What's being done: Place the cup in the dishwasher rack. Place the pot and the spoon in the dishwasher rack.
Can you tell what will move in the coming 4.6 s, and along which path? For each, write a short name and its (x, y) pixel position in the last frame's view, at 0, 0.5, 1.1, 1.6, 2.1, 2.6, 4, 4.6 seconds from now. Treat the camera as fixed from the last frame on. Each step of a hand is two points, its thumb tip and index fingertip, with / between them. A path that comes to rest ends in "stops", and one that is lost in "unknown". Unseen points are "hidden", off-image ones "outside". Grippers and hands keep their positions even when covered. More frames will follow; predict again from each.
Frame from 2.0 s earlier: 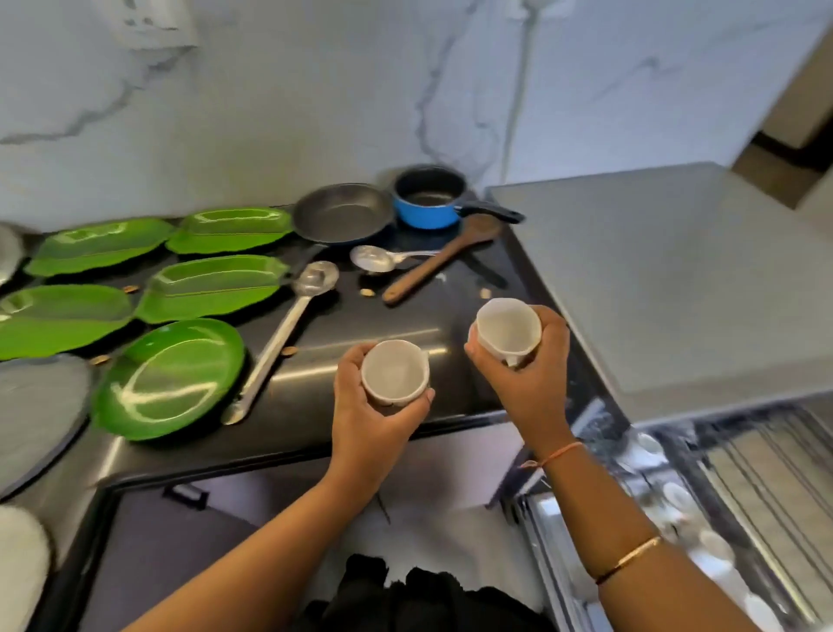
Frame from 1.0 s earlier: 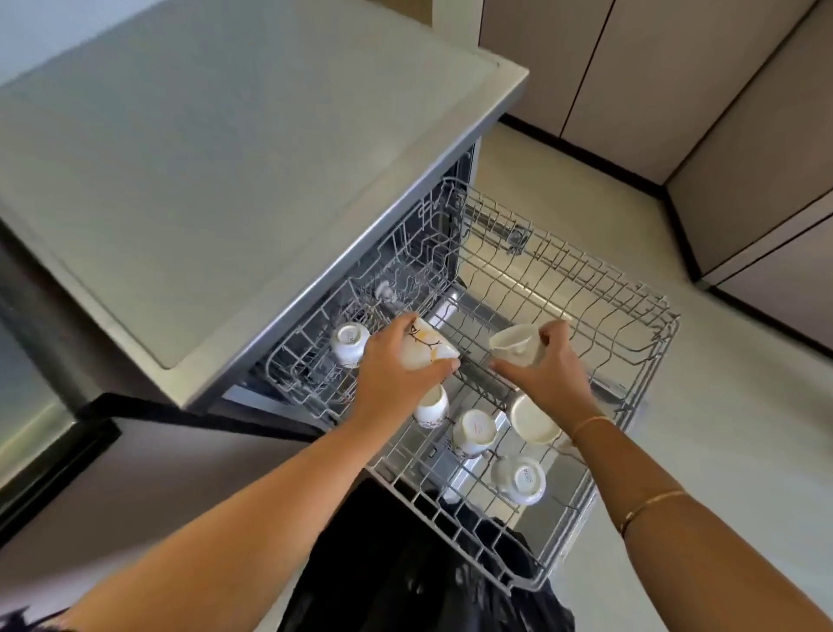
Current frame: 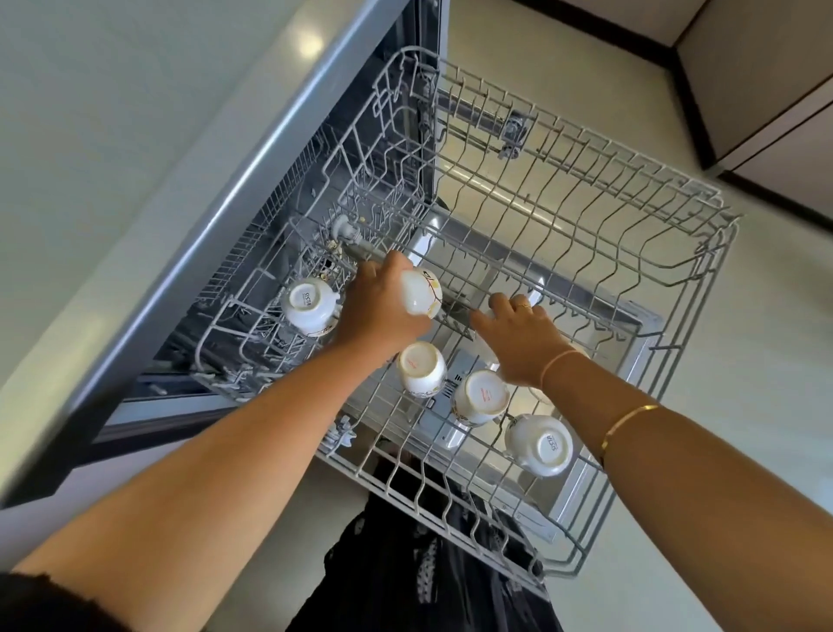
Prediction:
white cup with branch pattern: (416, 293) (423, 292) (430, 302) (427, 301) (421, 310) stops
left hand: (425, 318)/(407, 267) (427, 314)/(418, 264) (441, 326)/(431, 277) (444, 313)/(429, 257) (416, 326)/(407, 279) outside outside outside
right hand: (497, 360)/(472, 307) (493, 355)/(466, 306) (493, 347)/(469, 306) (477, 341)/(472, 301) (438, 331)/(431, 305) (40, 453)/outside outside outside

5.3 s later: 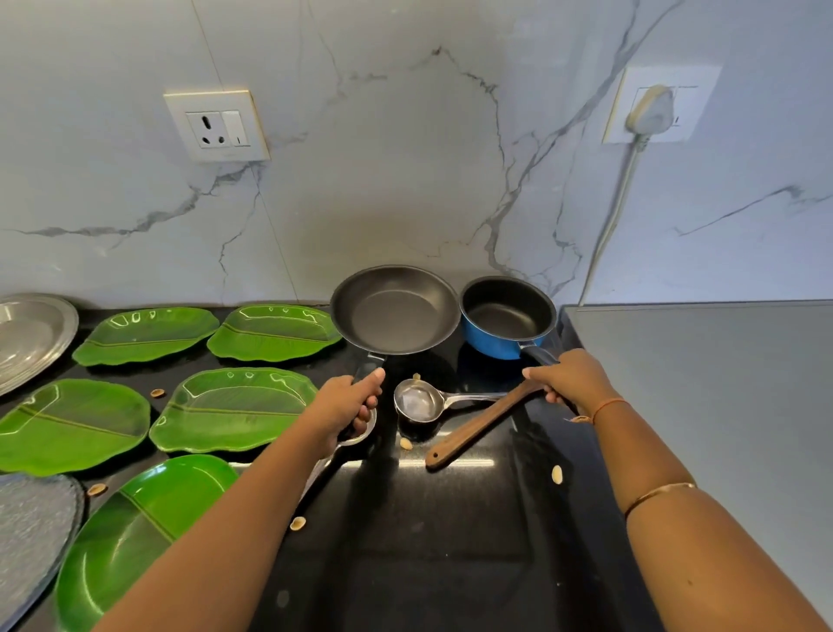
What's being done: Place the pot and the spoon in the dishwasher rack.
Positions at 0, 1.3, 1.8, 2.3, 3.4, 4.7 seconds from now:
blue frying pan: (396, 310) outside outside outside outside outside
blue saucepan: (508, 317) outside hidden outside outside outside
left hand: (382, 368)/(378, 390) outside outside outside outside outside

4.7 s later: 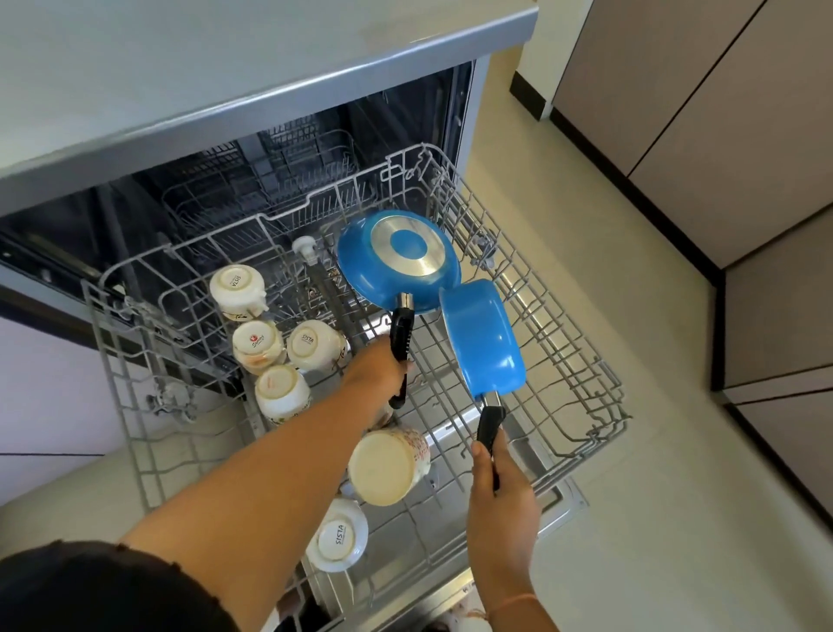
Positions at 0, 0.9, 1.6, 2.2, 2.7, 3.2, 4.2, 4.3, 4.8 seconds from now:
blue saucepan: (482, 337) (472, 371) (465, 368) stops
left hand: (410, 360)/(398, 350) (402, 380)/(398, 358) (395, 394)/(391, 374) outside unknown
right hand: (479, 446)/(493, 415) (432, 487)/(445, 457) (441, 457)/(439, 443) outside unknown

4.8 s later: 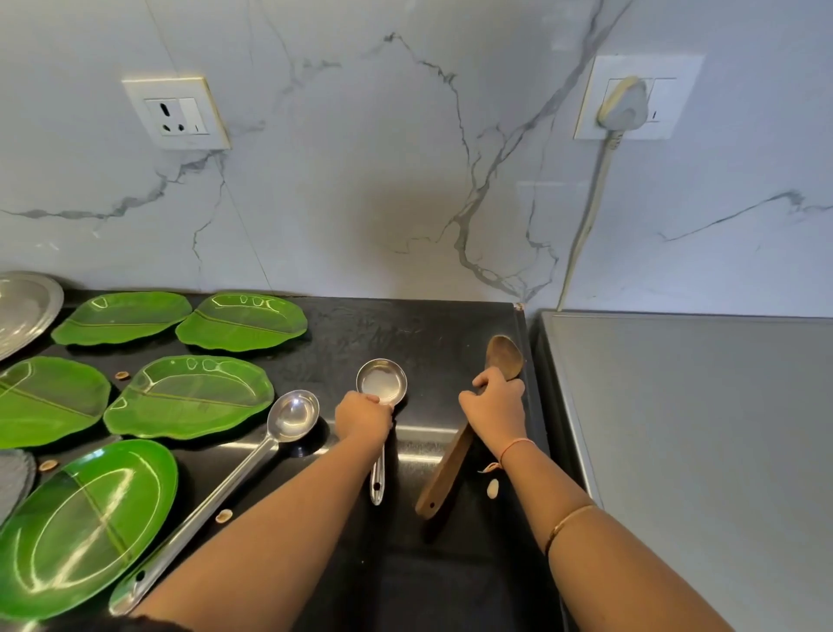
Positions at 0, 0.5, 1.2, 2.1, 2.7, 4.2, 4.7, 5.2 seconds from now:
wooden spoon: (467, 430) (480, 498) outside hidden hidden hidden outside outside
short steel ladle: (381, 391) (356, 426) outside hidden hidden hidden hidden hidden
left hand: (392, 411)/(382, 406) (362, 435)/(363, 446) outside unknown
right hand: (468, 392)/(475, 383) (469, 441)/(530, 398) outside unknown

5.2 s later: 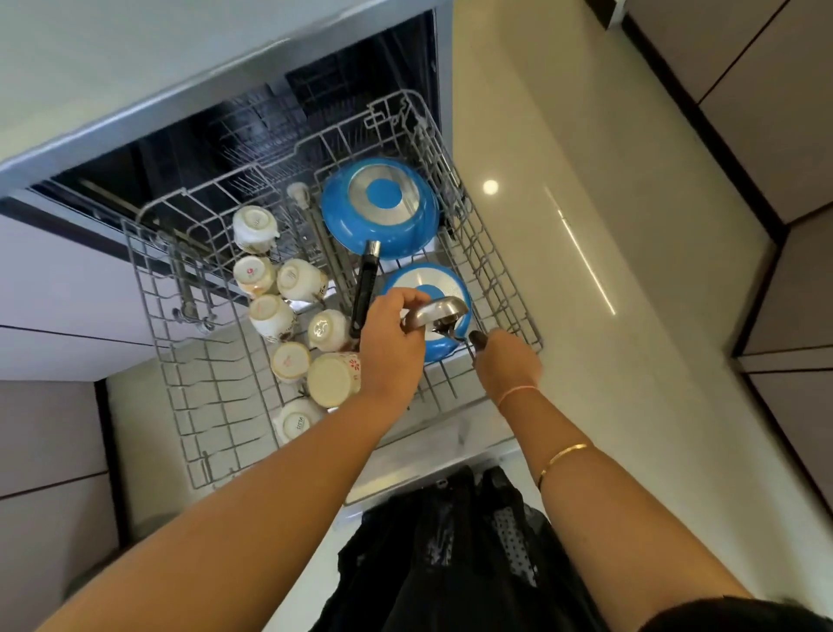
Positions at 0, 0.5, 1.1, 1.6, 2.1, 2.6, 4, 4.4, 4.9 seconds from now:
short steel ladle: (437, 314) (467, 285) (481, 209) (438, 232) (430, 249) (445, 248) stops
left hand: (413, 317)/(426, 298) (449, 290)/(457, 272) (413, 294)/(400, 269) (397, 311)/(389, 287) (391, 316)/(384, 296) (337, 321)/(332, 300) outside outside outside
right hand: (490, 348)/(489, 344) (475, 282)/(466, 244) (498, 225)/(498, 190) (449, 247)/(450, 237) (441, 264)/(443, 264) (414, 290)/(415, 316) outside outside outside

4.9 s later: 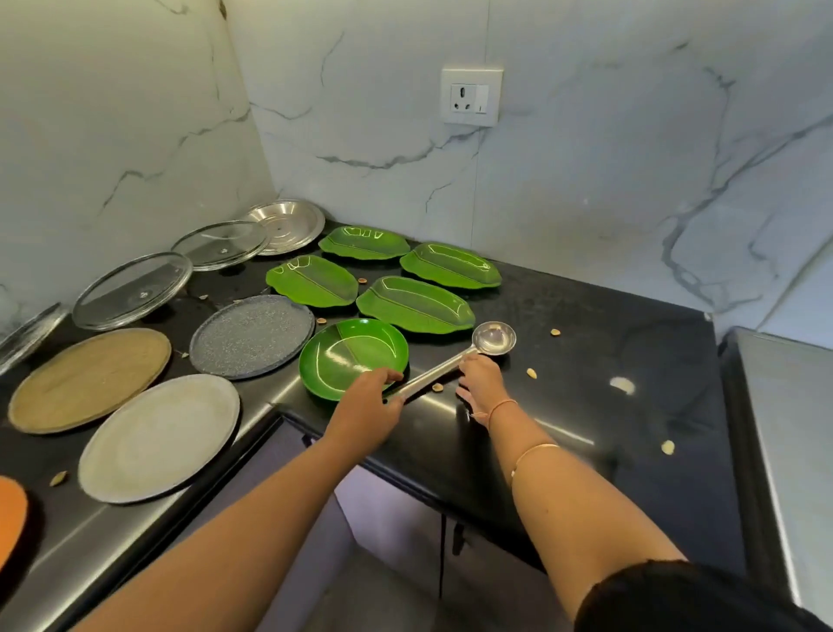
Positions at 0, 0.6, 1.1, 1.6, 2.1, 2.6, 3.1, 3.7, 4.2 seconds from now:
long steel ladle: (449, 365) (446, 358) (436, 485) outside hidden hidden hidden hidden hidden
left hand: (401, 396)/(399, 376) (422, 373)/(414, 352) (376, 539)/(376, 543) outside unknown
right hand: (462, 366)/(454, 364) (446, 358)/(443, 348) (461, 472)/(522, 459) outside unknown

